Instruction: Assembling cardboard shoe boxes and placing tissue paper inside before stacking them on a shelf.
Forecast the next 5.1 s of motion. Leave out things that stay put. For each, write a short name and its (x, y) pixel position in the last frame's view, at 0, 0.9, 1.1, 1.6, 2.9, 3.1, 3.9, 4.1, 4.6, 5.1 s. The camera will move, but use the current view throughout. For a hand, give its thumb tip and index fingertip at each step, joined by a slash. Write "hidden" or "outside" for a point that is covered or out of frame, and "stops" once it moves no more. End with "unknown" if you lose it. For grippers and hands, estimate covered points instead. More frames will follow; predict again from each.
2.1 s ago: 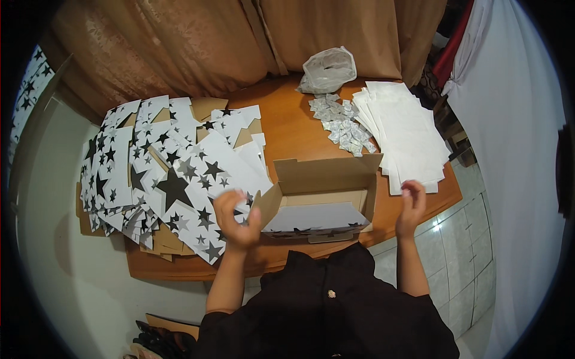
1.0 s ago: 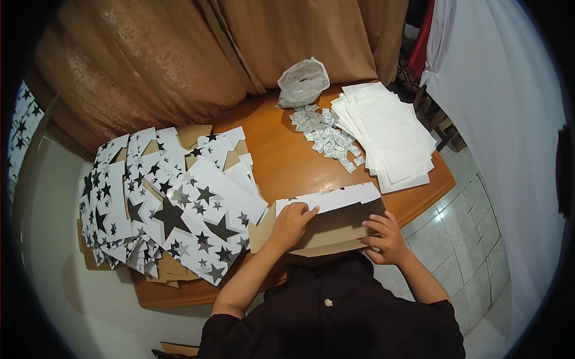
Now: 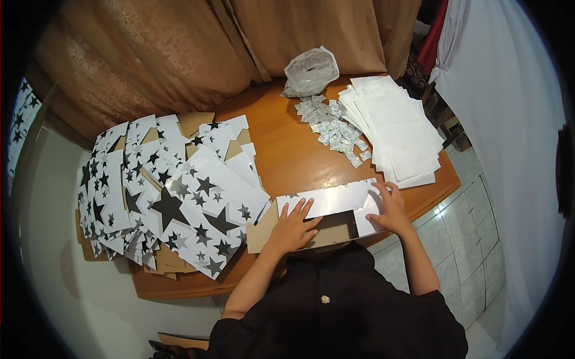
star-patterned cardboard shoe box: (327, 218) (329, 221) (329, 219) (331, 218) (329, 167) (330, 167) (294, 174) (301, 175) (305, 180) (305, 183)
left hand: (316, 234)/(321, 218) (293, 232)/(267, 205) (297, 232)/(272, 204) (306, 246)/(302, 221) (227, 179)/(248, 162) (266, 178)/(261, 165) (251, 171)/(256, 168) (246, 163)/(250, 160) (250, 179)/(235, 173) (281, 234)/(289, 220)
right hand: (370, 218)/(374, 188) (366, 233)/(378, 206) (373, 237)/(381, 214) (358, 236)/(360, 225) (409, 187)/(396, 166) (395, 203)/(379, 185) (321, 214)/(318, 193) (371, 171)/(381, 154) (363, 190)/(359, 184) (360, 196)/(360, 188)

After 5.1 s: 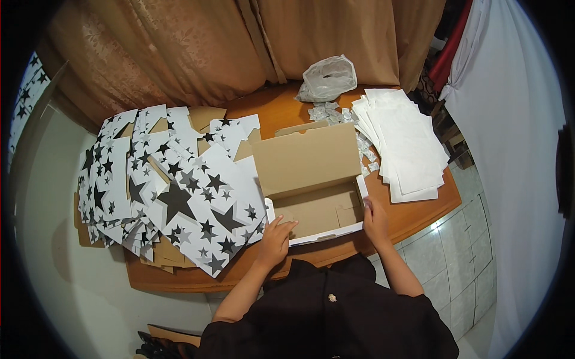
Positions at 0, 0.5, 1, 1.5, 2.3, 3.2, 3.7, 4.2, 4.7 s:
white tissue paper sheet: (411, 146) (411, 146) (415, 147) (418, 147) (336, 193) (326, 214) (326, 207) (325, 211) (330, 210)
small silica gel packet: hidden hidden hidden hidden hidden hidden hidden (373, 164) (380, 178)
left hand: (286, 237)/(296, 223) (294, 247)/(293, 238) (290, 243)/(286, 232) (278, 220)/(280, 212) (301, 197)/(294, 198) (326, 223)/(337, 211) (324, 236)/(323, 232) (319, 216)/(314, 211) (319, 199)/(321, 185)
right hand: (367, 206)/(367, 198) (347, 234)/(357, 232) (400, 190)/(404, 183) (413, 180)/(413, 177) (326, 254)/(321, 234) (333, 245)/(329, 234) (371, 194)/(370, 187) (372, 172)/(373, 172) (389, 176)/(385, 175)

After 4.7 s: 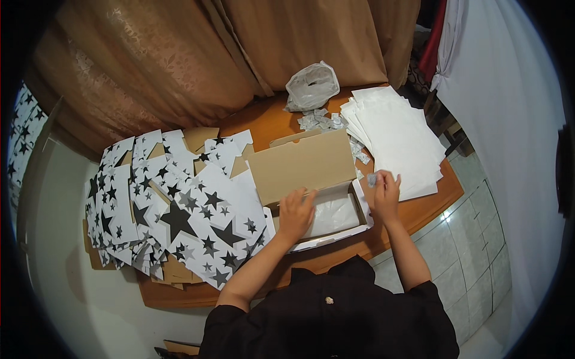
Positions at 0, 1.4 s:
small silica gel packet: (372, 180) (323, 217)
left hand: (313, 207)/(313, 194) (254, 183)/(260, 173)
right hand: (381, 177)/(377, 176) (367, 166)/(370, 157)

